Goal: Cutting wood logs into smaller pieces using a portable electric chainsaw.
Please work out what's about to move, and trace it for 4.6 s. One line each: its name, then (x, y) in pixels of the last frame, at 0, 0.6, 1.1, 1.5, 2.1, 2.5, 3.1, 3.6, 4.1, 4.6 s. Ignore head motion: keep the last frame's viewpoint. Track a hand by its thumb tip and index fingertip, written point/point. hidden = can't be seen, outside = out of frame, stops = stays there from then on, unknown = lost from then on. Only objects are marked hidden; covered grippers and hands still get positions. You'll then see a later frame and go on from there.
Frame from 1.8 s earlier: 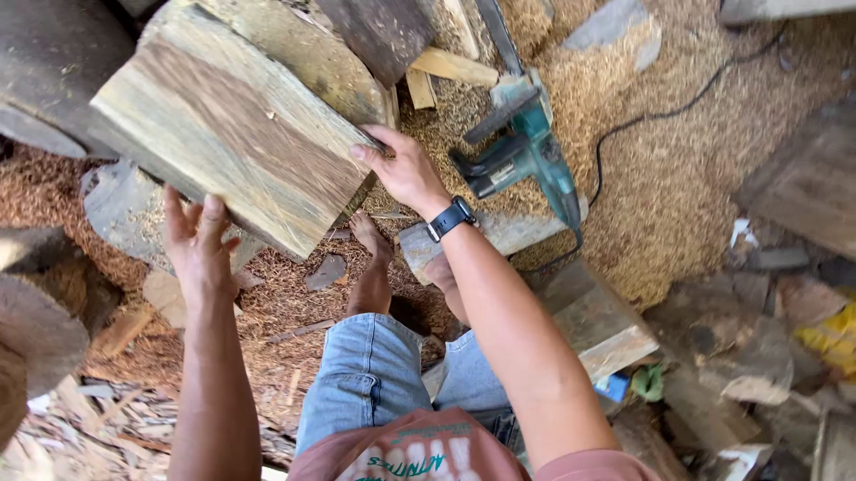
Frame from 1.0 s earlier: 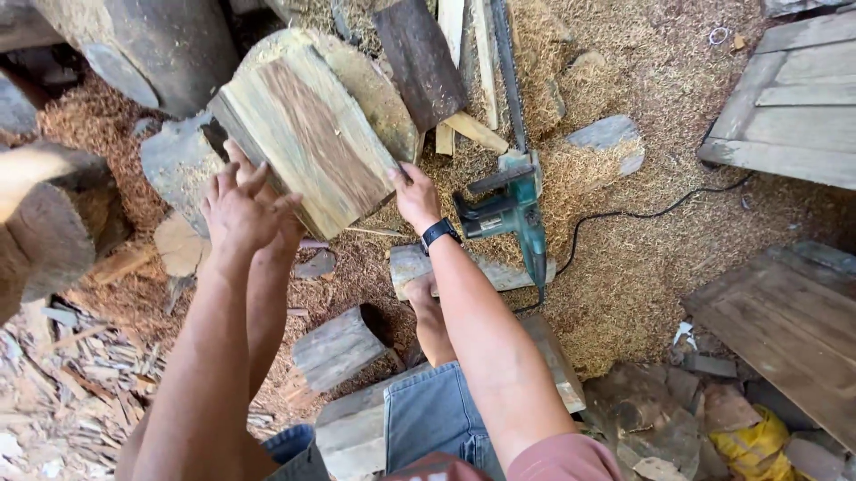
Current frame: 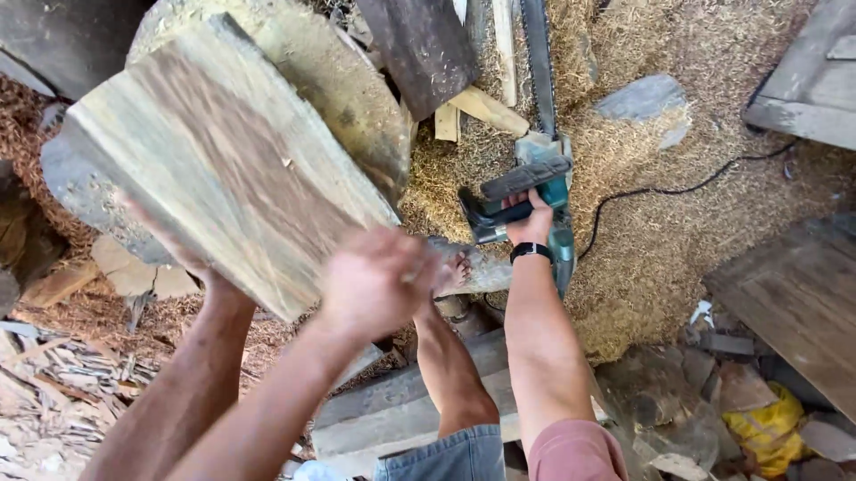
teal electric chainsaw: (538, 190) outside outside outside outside outside outside outside outside (374, 458)
left hand: (441, 261)/(424, 256) (528, 336)/(499, 320) (463, 367)/(418, 351) (402, 352)/(363, 327) (401, 326)/(363, 308) (399, 325)/(366, 314) (398, 321)/(371, 323) (394, 322)/(371, 311) (401, 315)/(377, 312) (406, 310)/(378, 315)
right hand: (531, 189)/(524, 186) (454, 378)/(456, 370) (498, 453)/(528, 414) (453, 420)/(478, 391) (457, 391)/(473, 376) (459, 392)/(474, 378) (456, 399)/(473, 382) (458, 405)/(472, 385) (462, 390)/(477, 376) (459, 381)/(470, 359)

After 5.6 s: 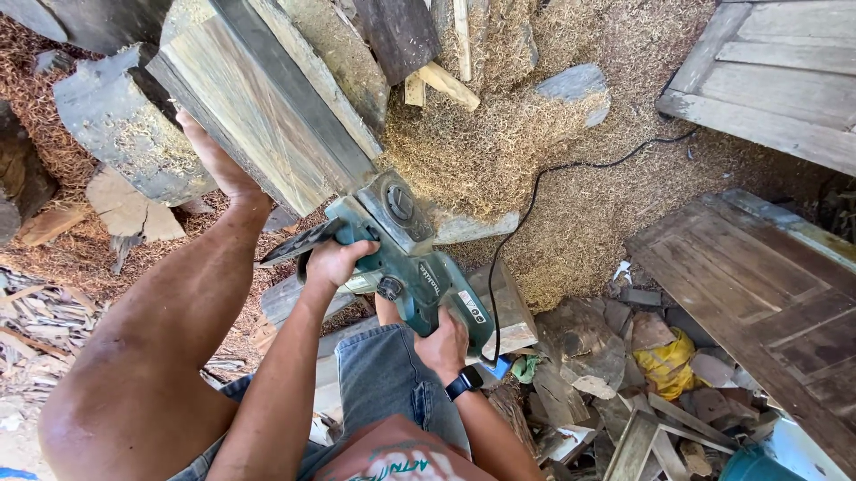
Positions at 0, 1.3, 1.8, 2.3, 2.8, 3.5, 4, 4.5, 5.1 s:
partly trimmed log block: (261, 104) (261, 104) (261, 104) (261, 104) (261, 104) (261, 104) (232, 97) (216, 134) (249, 137)
teal electric chainsaw: (385, 249) (381, 247) (392, 233) (395, 227) (401, 232) (466, 234) (500, 210) (496, 195) (434, 212)
left hand: (375, 246)/(358, 249) (370, 238)/(360, 244) (388, 237)/(368, 238) (391, 227)/(366, 226) (392, 226)/(370, 230) (488, 282)/(460, 249) (262, 157)/(183, 143) (221, 217)/(221, 196) (217, 212)/(251, 197)
right hand: (416, 326)/(430, 315) (409, 337)/(423, 323) (429, 304)/(440, 291) (432, 297)/(442, 279) (430, 300)/(442, 287) (482, 246)/(457, 237) (504, 202)/(499, 216) (495, 185)/(490, 195) (315, 211)/(343, 138)

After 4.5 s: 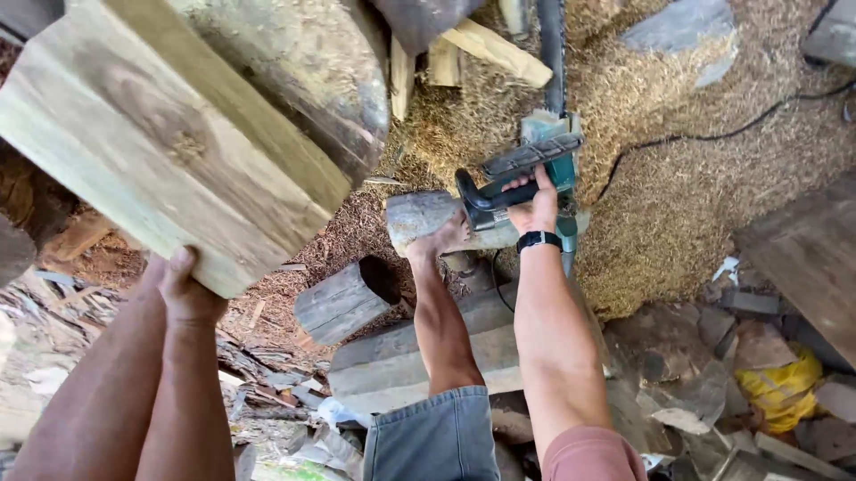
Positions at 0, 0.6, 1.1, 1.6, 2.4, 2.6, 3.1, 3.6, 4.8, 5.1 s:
partly trimmed log block: (174, 140) (206, 141) (333, 76) (280, 131) (168, 96) (176, 94) (204, 100) (219, 114) (285, 63) (285, 63)
left hand: (189, 251)/(199, 210) (185, 243)/(234, 208) (258, 142)/(296, 139) (252, 188)/(235, 178) (50, 120)/(94, 96) (21, 124)/(89, 90) (47, 122)/(120, 102) (82, 193)/(63, 143) (485, 307)/(470, 249) (483, 223)/(504, 180)
right hand: (541, 163)/(534, 176) (283, 262)/(308, 161) (357, 112)/(418, 37) (326, 113)/(357, 72) (161, 17)/(203, 25) (182, 20)/(218, 32) (206, 21)/(234, 38) (334, 96)/(324, 98) (507, 238)/(467, 215) (601, 244)/(590, 224)

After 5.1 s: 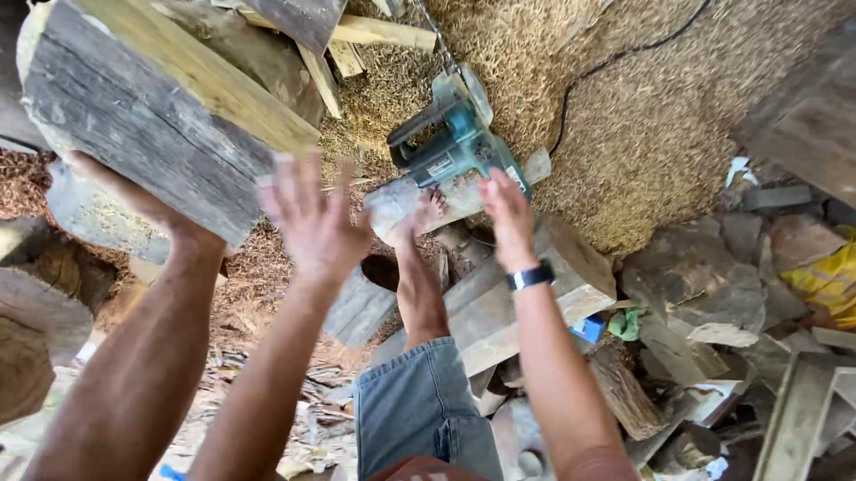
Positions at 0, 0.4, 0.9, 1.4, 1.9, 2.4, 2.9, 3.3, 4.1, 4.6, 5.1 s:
partly trimmed log block: (167, 114) (162, 90) (113, 116) (3, 218) stops
teal electric chainsaw: (457, 140) (457, 140) (467, 165) (423, 272) (350, 264) (357, 259) (356, 251) (350, 252) (341, 258) (338, 258) (342, 249)
left hand: (368, 202)/(344, 156) (243, 139)/(139, 60) (208, 184)/(141, 138) (422, 286)/(407, 269) (323, 274)/(305, 260) (324, 269)/(302, 261) (323, 261)/(304, 266) (315, 264)/(299, 260) (302, 261)/(292, 267) (298, 258)/(292, 276) (306, 285)/(301, 274)
right hand: (495, 186)/(492, 174) (445, 172)/(444, 173) (451, 184)/(456, 169) (407, 350)/(404, 325) (417, 332)/(432, 286) (426, 316)/(436, 292) (431, 311)/(443, 293) (427, 316)/(437, 297) (421, 323)/(430, 307) (422, 330)/(430, 313) (427, 337)/(435, 317)

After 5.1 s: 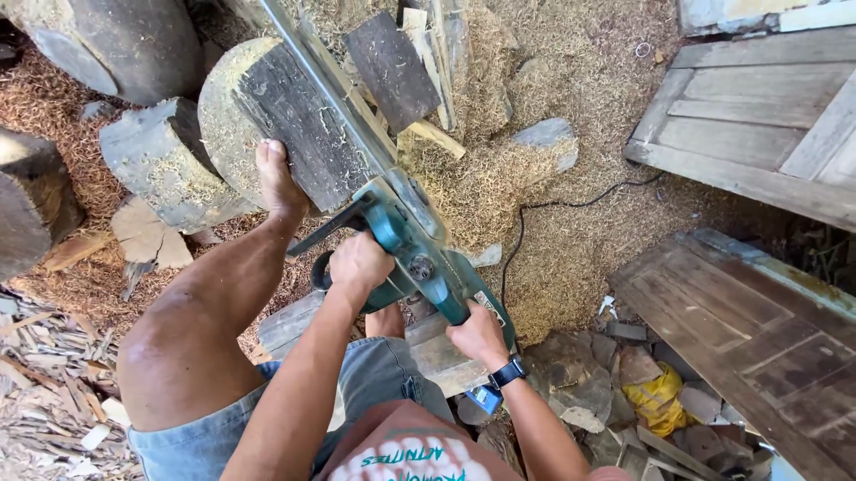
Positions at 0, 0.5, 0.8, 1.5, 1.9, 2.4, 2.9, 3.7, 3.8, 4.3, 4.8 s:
teal electric chainsaw: (408, 243) (407, 241) (406, 241) (407, 237) (412, 237) (410, 236) (414, 235) (424, 255) (422, 250) (418, 238) (412, 241)
left hand: (383, 256)/(375, 249) (381, 250)/(370, 244) (381, 247)/(371, 242) (382, 239)/(371, 233) (384, 235)/(375, 231) (385, 231)/(378, 227) (386, 230)/(384, 227) (405, 260)/(393, 254) (404, 261)/(393, 257) (407, 259)/(389, 255) (405, 263)/(378, 244)
right hand: (453, 326)/(459, 314) (452, 327)/(462, 315) (436, 330)/(456, 308) (435, 334)/(474, 298) (437, 333)/(470, 307) (437, 333)/(474, 311) (434, 337)/(475, 321) (466, 337)/(475, 320) (464, 330)/(468, 310) (451, 306)/(452, 292) (443, 303)/(444, 288)

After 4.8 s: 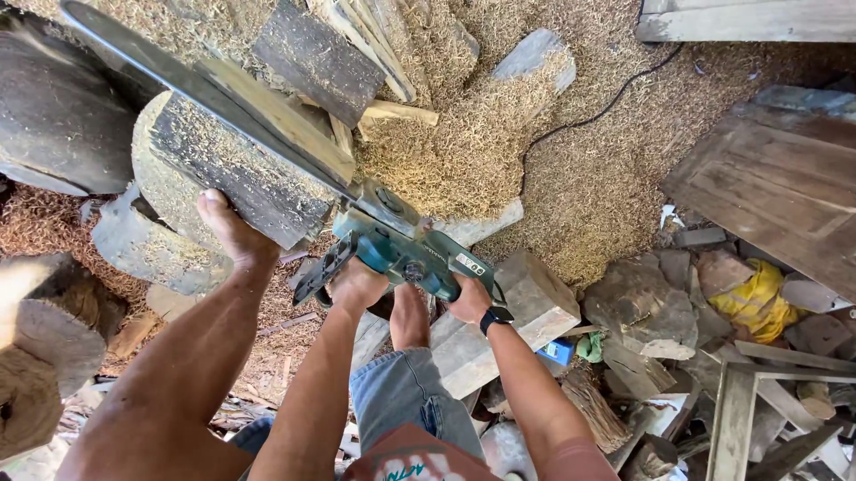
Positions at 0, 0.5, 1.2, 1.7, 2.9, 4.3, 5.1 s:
partly trimmed log block: (247, 158) (247, 158) (247, 158) (247, 158) (247, 158) (209, 169) (204, 166)
teal electric chainsaw: (392, 246) (395, 248) (390, 255) (390, 251) (381, 245) (447, 190) (440, 249)
left hand: (386, 275)/(357, 262) (374, 274)/(362, 269) (365, 279)/(360, 273) (368, 269)/(362, 262) (362, 263)/(356, 256) (244, 195)/(134, 180) (253, 244)/(213, 211)
right hand: (447, 296)/(444, 279) (448, 311)/(449, 290) (447, 338)/(455, 319) (446, 317)/(448, 303) (434, 312)/(441, 298) (442, 185)/(443, 198) (436, 259)/(433, 267)

